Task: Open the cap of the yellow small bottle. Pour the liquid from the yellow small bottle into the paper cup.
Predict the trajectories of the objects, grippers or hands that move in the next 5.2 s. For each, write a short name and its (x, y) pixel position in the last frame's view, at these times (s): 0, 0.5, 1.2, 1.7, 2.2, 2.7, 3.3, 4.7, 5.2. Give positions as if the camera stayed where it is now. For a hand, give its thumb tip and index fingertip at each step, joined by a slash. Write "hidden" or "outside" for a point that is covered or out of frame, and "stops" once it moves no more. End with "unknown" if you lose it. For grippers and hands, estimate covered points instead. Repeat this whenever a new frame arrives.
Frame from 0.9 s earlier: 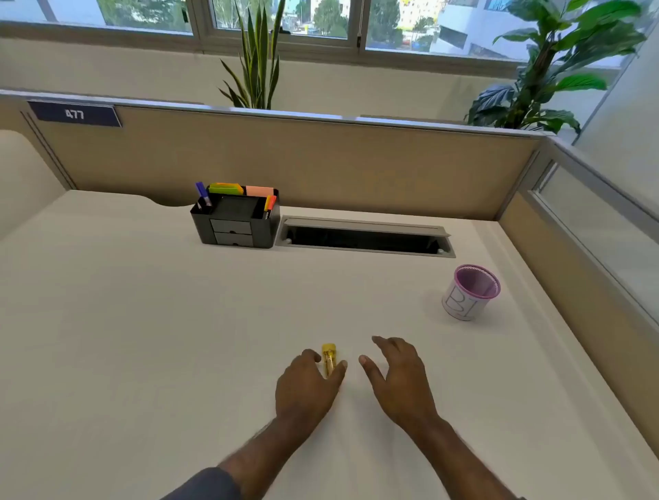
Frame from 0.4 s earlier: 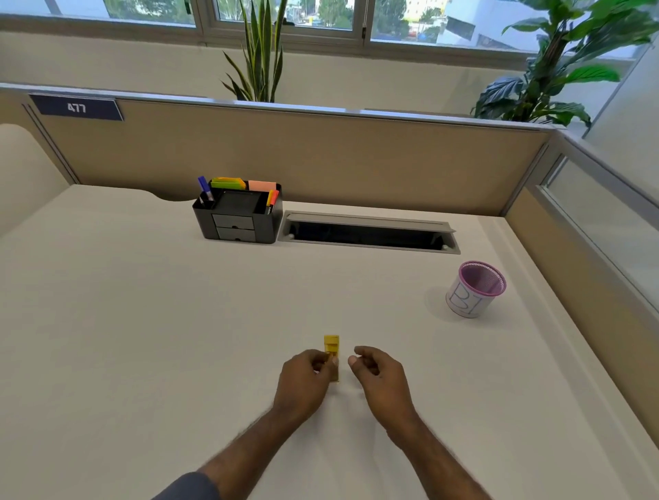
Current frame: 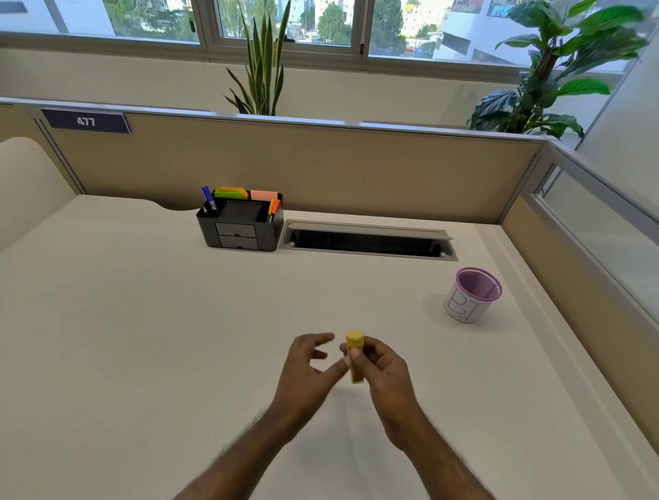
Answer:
small yellow bottle: (356, 362) (358, 360) (366, 361) (367, 363) (373, 362) (391, 357) (461, 313) (499, 273) (498, 278)
yellow bottle cap: (354, 338) (359, 334) (358, 309) (303, 345) (285, 344) (289, 350) stops
left hand: (349, 352)/(342, 335) (360, 337)/(373, 328) (343, 298)/(366, 312) (301, 339)/(305, 347) (297, 341)/(288, 346) (302, 353)/(281, 331) (377, 352)/(357, 314) stops
right hand: (354, 349)/(345, 341) (363, 339)/(335, 332) (374, 343)/(341, 329) (364, 365)/(357, 345) (367, 368)/(367, 349) (385, 360)/(387, 338) (459, 313)/(462, 298) (512, 278)/(503, 272) (519, 281)/(502, 274)

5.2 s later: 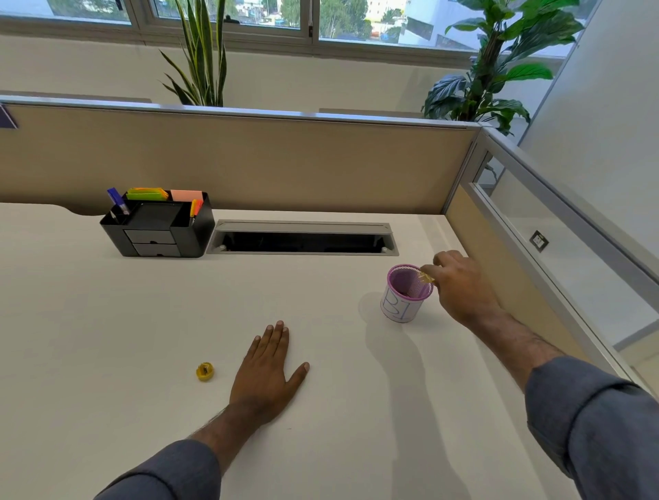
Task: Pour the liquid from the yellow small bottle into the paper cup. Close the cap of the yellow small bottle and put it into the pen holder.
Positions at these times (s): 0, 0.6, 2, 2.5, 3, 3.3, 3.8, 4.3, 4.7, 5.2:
small yellow bottle: (427, 276) (433, 273) (263, 338) (228, 329) (222, 320) (221, 319) (211, 306) (210, 302) (192, 278) (155, 226)
yellow bottle cap: (205, 371) (205, 371) (208, 318) (205, 293) (209, 304) (205, 303) (194, 297) (197, 295) (171, 270) (132, 224)
left hand: (303, 362)/(282, 323) (303, 362)/(282, 323) (217, 314)/(218, 308) (194, 288)/(202, 291) (203, 305)/(217, 288) (196, 307)/(216, 291) (192, 305)/(201, 285) (193, 303)/(203, 281) (173, 275)/(181, 261) (134, 231)/(137, 214)
right hand: (446, 279)/(431, 271) (438, 277)/(429, 267) (263, 335)/(257, 315) (229, 321)/(226, 307) (230, 316)/(219, 306) (235, 307)/(212, 312) (215, 307)/(219, 294) (214, 305)/(215, 293) (198, 288)/(206, 272) (165, 228)/(167, 217)

